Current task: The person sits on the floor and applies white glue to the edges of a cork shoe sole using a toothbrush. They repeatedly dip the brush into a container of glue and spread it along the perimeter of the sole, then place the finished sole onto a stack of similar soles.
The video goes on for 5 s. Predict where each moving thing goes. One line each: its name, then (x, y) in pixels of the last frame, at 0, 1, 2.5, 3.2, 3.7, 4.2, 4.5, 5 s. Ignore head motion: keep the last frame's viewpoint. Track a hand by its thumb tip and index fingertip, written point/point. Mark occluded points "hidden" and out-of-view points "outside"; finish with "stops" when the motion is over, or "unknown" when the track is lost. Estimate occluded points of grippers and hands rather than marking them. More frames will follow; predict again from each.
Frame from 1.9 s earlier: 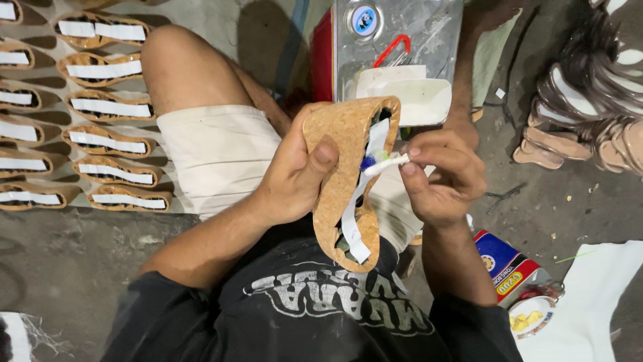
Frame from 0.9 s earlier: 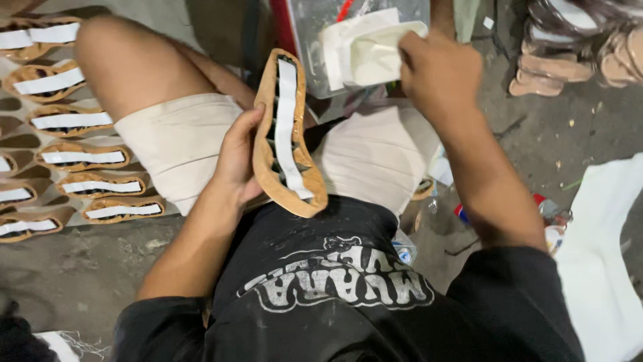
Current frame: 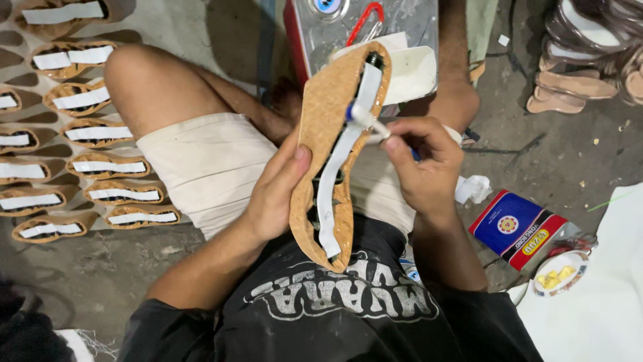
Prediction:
cork wedge sole with white strip: (340, 156) (332, 143) (288, 110) (319, 114) (331, 123) (329, 129) (332, 129) (335, 135)
white and blue toothbrush: (384, 131) (360, 172) (409, 88) (356, 175) (352, 184) (349, 191) (352, 192) (351, 200)
left hand: (304, 147)/(323, 111) (299, 151)/(308, 102) (242, 120)/(299, 118) (272, 136)/(297, 100) (278, 138)/(309, 103) (279, 140)/(311, 108) (281, 141)/(314, 113) (281, 137)/(327, 125)
right hand: (393, 139)/(399, 128) (365, 170)/(373, 164) (418, 86)/(421, 79) (368, 181)/(368, 172) (362, 183)/(363, 174) (356, 188)/(361, 179) (359, 191)/(363, 183) (364, 196)/(369, 188)

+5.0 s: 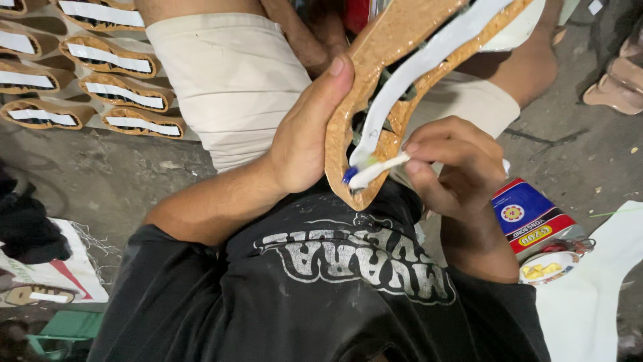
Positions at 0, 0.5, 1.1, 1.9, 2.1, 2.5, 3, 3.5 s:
cork wedge sole with white strip: (404, 75) (370, 81) (362, 72) outside outside outside outside outside
white and blue toothbrush: (397, 161) (398, 174) (407, 171) (623, 128) (586, 116) (615, 129) (603, 127) (592, 119)
left hand: (337, 61)/(393, 59) (302, 51)/(365, 45) (296, 78)/(341, 13) outside outside outside outside outside
right hand: (414, 160)/(424, 152) (413, 165)/(424, 161) (424, 165)/(433, 165) (578, 118)/(573, 124) (551, 107)/(545, 117) (569, 110)/(563, 124) (562, 108)/(552, 122) (555, 102)/(552, 113)

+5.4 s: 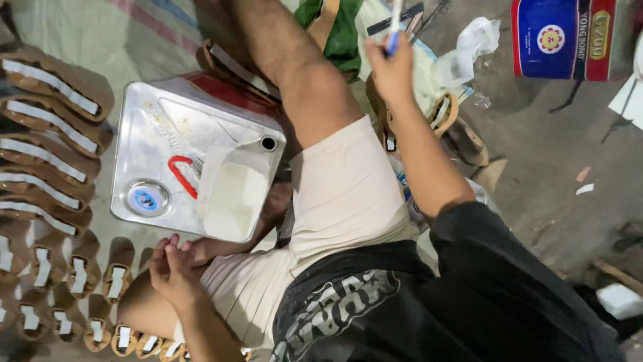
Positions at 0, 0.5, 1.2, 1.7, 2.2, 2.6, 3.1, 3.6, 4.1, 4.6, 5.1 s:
cork wedge sole with white strip: hidden hidden (302, 288) (282, 323) (282, 329) (306, 355) outside outside outside outside (277, 329)
white and blue toothbrush: (396, 20) (380, 72) (341, 193) (239, 265) (301, 268) (292, 290) (291, 306) (305, 318) (300, 319) (311, 332) (295, 307)
left hand: (167, 244)/(164, 236) (160, 264)/(151, 259) (256, 286)/(312, 266) (245, 344)/(264, 304) (241, 354)/(264, 306) outside/(268, 322) outside/(266, 333) outside/(255, 342) outside/(258, 354) outside/(254, 342) (239, 352)/(267, 307)

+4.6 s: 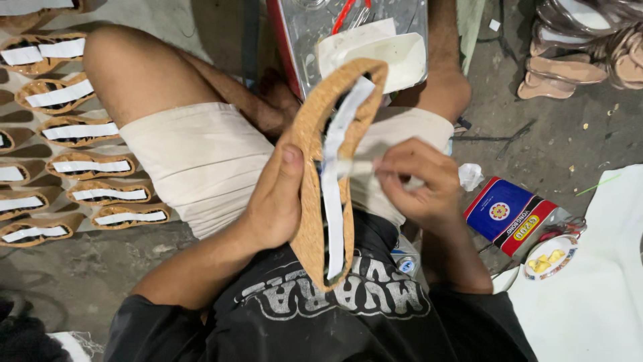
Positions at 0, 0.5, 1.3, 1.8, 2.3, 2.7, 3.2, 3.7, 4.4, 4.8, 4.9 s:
cork wedge sole with white strip: (332, 171) (302, 151) (301, 117) (334, 137) (325, 132) (316, 128) (283, 108) (270, 95) (319, 112) stops
white and blue toothbrush: (367, 167) (372, 139) (427, 123) (364, 140) (366, 167) (359, 203) (365, 178) (401, 71) (361, 170) (355, 190) (361, 191)
left hand: (292, 151)/(327, 116) (258, 123)/(308, 129) (266, 118)/(296, 98) (303, 154)/(311, 105) (298, 150)/(299, 99) (289, 139)/(295, 96) (249, 114)/(277, 97) (228, 117)/(268, 92) (294, 134)/(289, 84) (288, 132)/(289, 86) (291, 133)/(293, 88)
right hand: (386, 162)/(386, 154) (398, 138)/(393, 130) (436, 129)/(438, 120) (375, 155)/(377, 143) (374, 167)/(379, 159) (367, 193)/(371, 185) (380, 162)/(382, 161) (412, 72)/(410, 66) (374, 175)/(372, 165) (367, 184)/(371, 178) (370, 184)/(373, 177)

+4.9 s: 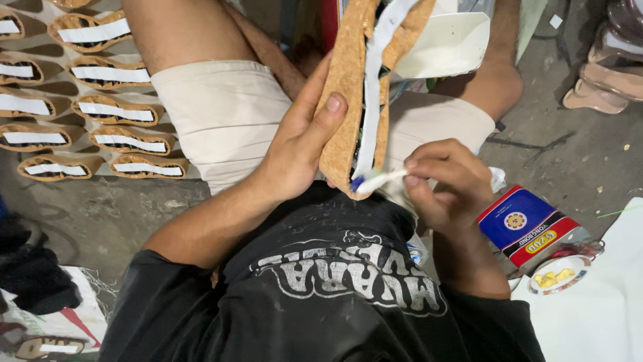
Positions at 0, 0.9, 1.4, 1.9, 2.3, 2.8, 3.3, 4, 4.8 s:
cork wedge sole with white strip: (368, 85) (375, 100) (270, 72) (259, 66) (341, 129) (348, 146) (352, 164) (351, 141) (346, 119)
white and blue toothbrush: (398, 174) (405, 176) (449, 50) (497, 104) (408, 126) (418, 124) (438, 103) (410, 130) (390, 171)
left hand: (339, 100)/(343, 51) (333, 105)/(350, 69) (276, 114)/(255, 47) (197, 59)/(243, 49) (304, 148)/(322, 64) (312, 145)/(345, 77) (313, 130)/(367, 82) (304, 95)/(357, 53) (297, 80)/(337, 45)
right hand: (408, 168)/(416, 161) (422, 165)/(427, 158) (463, 58)/(464, 49) (506, 108)/(514, 103) (420, 141)/(425, 126) (433, 126)/(443, 115) (451, 108)/(460, 100) (421, 121)/(431, 115) (401, 159)/(408, 153)

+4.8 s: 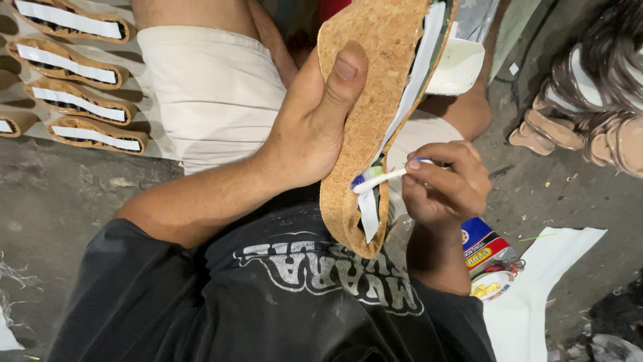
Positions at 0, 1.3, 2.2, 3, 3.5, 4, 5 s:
cork wedge sole with white strip: (380, 116) (331, 71) (395, 93) (390, 105) (392, 106) (381, 116) (366, 62)
white and blue toothbrush: (397, 173) (459, 83) (407, 135) (397, 162) (388, 164) (383, 183) (483, 136)
left hand: (350, 67)/(379, 42) (304, 60)/(351, 74) (362, 101)/(363, 24) (360, 104)/(362, 38) (358, 95)/(357, 31) (350, 94)/(355, 37) (305, 49)/(357, 65)
right hand: (408, 163)/(418, 159) (469, 80)/(475, 76) (410, 146)/(419, 137) (400, 162)/(408, 155) (396, 167)/(402, 159) (396, 177)/(404, 171) (493, 144)/(500, 139)

